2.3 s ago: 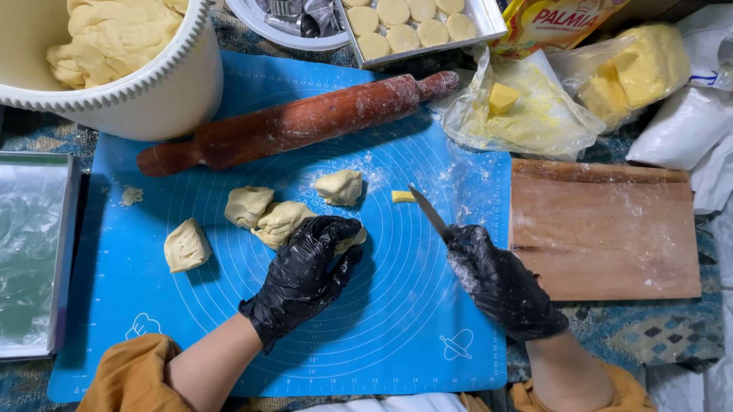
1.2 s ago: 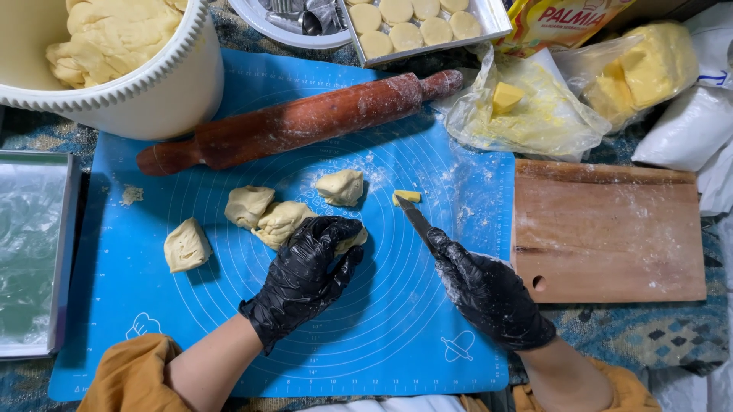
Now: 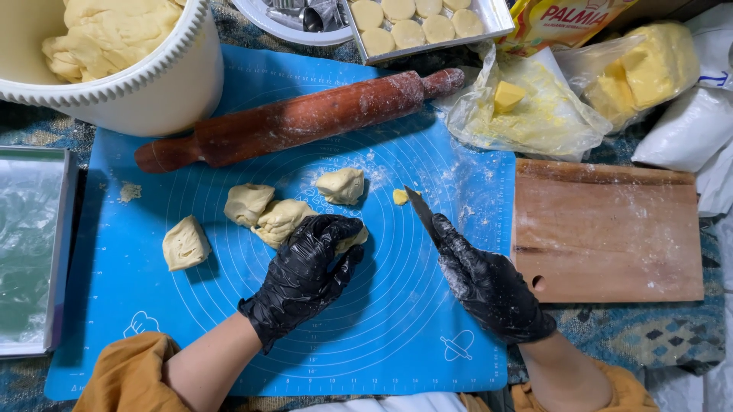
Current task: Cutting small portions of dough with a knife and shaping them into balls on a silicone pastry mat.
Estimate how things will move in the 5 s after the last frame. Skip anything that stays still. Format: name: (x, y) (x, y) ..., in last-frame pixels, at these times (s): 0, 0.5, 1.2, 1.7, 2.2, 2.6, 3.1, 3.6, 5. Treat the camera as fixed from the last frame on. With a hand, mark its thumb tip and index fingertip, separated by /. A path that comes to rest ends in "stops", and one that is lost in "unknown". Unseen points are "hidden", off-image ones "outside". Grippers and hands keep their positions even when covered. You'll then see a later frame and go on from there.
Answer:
right hand: (441, 267)/(435, 243) (444, 264)/(433, 239) (427, 275)/(428, 249) (429, 275)/(431, 251) (431, 277)/(434, 258) (431, 275)/(433, 260) (427, 266)/(429, 255) (433, 279)/(435, 273) (434, 275)/(433, 284)

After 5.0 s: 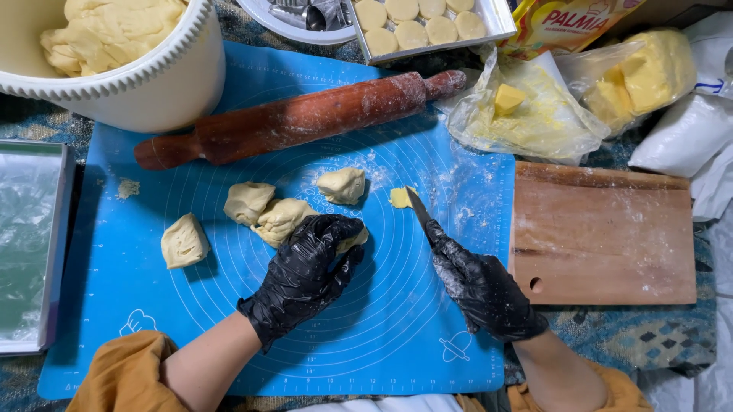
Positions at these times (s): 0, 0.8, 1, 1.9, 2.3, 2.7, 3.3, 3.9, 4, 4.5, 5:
small knife with dark handle: (432, 233) (456, 214) (426, 229) (443, 241) (455, 232) (434, 246) (414, 255) (427, 241) (449, 229) (451, 230) (445, 225)
small piece of dough: (350, 239) (350, 238) (349, 238) (350, 236) (349, 237) (346, 235) (340, 228) (351, 239) (343, 235) (343, 249) (327, 235)
left hand: (357, 256)/(357, 213) (355, 255)/(358, 215) (355, 252)/(355, 213) (352, 244)/(357, 215) (363, 244)/(360, 221) (368, 248)/(372, 220) (342, 235)/(354, 206) (326, 231)/(352, 220) (319, 225)/(343, 208) (373, 249)/(370, 228) (330, 254)/(342, 212)
right hand: (435, 273)/(433, 283) (458, 242)/(456, 225) (458, 244)/(453, 226) (465, 256)/(450, 234) (461, 263)/(453, 225) (443, 271)/(433, 234) (428, 270)/(419, 242) (461, 235)/(430, 224) (478, 225)/(454, 212) (459, 250)/(446, 228) (458, 256)/(449, 223)

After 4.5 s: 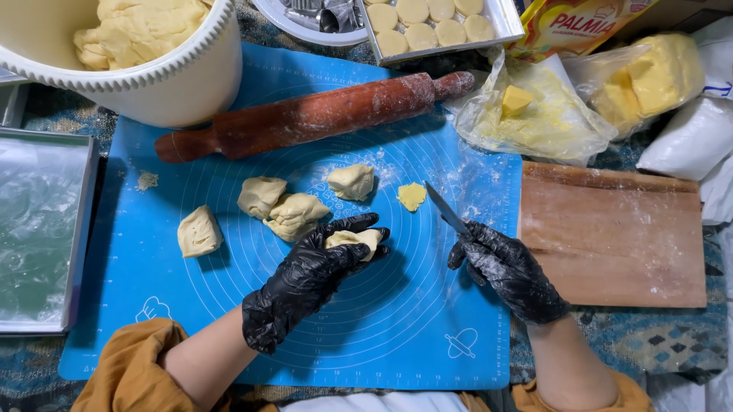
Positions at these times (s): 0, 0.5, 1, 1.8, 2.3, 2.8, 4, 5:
small knife with dark handle: (459, 227) (454, 222) (443, 234) (430, 248) (458, 222) (457, 235) (450, 237) (476, 210)
small piece of dough: (354, 241) (340, 227) (331, 228) (356, 235) (344, 226) (342, 225) (335, 222) (349, 245)
left hand: (384, 241)/(380, 222) (342, 244)/(354, 205) (354, 215)/(338, 191) (353, 226)/(364, 198) (351, 215)/(351, 204) (351, 211)/(354, 206) (351, 232)/(351, 202) (370, 239)/(374, 225)
right hand: (467, 246)/(455, 224) (467, 252)/(458, 219) (456, 268)/(449, 248) (437, 263)/(418, 232) (470, 242)/(467, 224) (464, 245)/(465, 229) (473, 249)/(466, 230) (490, 221)/(492, 205)

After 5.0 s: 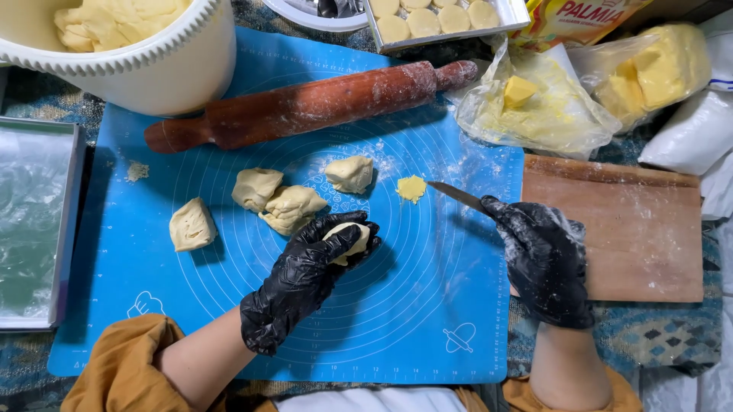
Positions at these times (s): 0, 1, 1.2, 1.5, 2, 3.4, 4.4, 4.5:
small knife with dark handle: (479, 205) (471, 227) (461, 233) (477, 223) (458, 237) (442, 244) (459, 229) (459, 229)
small piece of dough: (348, 240) (328, 235) (327, 234) (336, 239) (338, 239) (367, 248) (335, 229) (328, 230)
left hand: (370, 234)/(374, 219) (351, 234)/(342, 190) (333, 230)/(342, 198) (338, 226)/(352, 203) (346, 228)/(360, 206) (377, 225)/(396, 226) (352, 210)/(350, 201) (360, 227)/(345, 204)
right hand: (493, 217)/(496, 201) (491, 247)/(481, 232) (488, 251)/(476, 238) (503, 244)/(490, 238) (489, 254)/(475, 238) (460, 241)/(474, 228) (491, 243)/(476, 221) (489, 237)/(472, 220)

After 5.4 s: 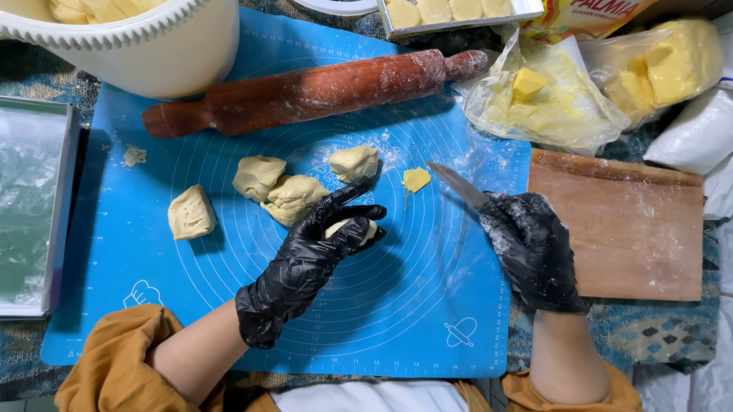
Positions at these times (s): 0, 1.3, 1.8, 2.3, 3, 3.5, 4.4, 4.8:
small knife with dark handle: (478, 200) (465, 223) (418, 246) (471, 227) (472, 211) (471, 210) stops
small piece of dough: (352, 230) (350, 217) (372, 236) (360, 232) (346, 220) (360, 234) (350, 226) (317, 228)
left hand: (383, 220)/(374, 189) (321, 203)/(354, 184) (361, 240)/(380, 202) (387, 271)/(370, 195) (358, 225)/(373, 216) (381, 229)/(383, 194) (359, 242)/(371, 197) (326, 218)/(350, 225)
right hand: (495, 213)/(498, 211) (486, 230)/(470, 215) (444, 245)/(425, 235) (482, 237)/(481, 217) (486, 233)/(483, 210) (491, 232)/(490, 202) (480, 221)/(474, 214) (470, 221)/(475, 204)

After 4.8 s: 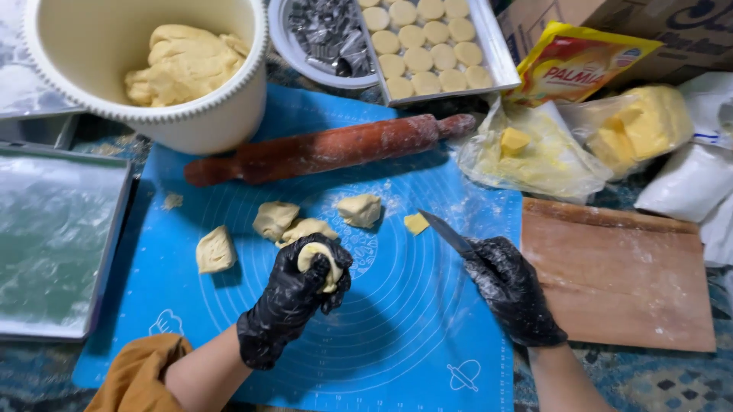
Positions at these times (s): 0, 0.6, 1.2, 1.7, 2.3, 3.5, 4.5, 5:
small knife with dark handle: (464, 246) (463, 241) (464, 241) (462, 243) (460, 247) (467, 263) (462, 242) (454, 249)
small piece of dough: (320, 264) (336, 257) (344, 251) (340, 280) (348, 255) (368, 253) (319, 252) (334, 233)
left hand: (328, 256)/(349, 262) (362, 242)/(362, 218) (355, 244)/(372, 255) (337, 288)/(360, 280) (365, 264)/(360, 220) (353, 256)/(356, 244) (312, 239)/(317, 239) (330, 240)/(341, 225)
right hand: (462, 260)/(466, 245) (476, 256)/(469, 243) (456, 260)/(461, 239) (472, 262)/(460, 245) (451, 271)/(454, 236) (380, 251)/(387, 216) (477, 265)/(466, 246) (474, 267)/(458, 252)

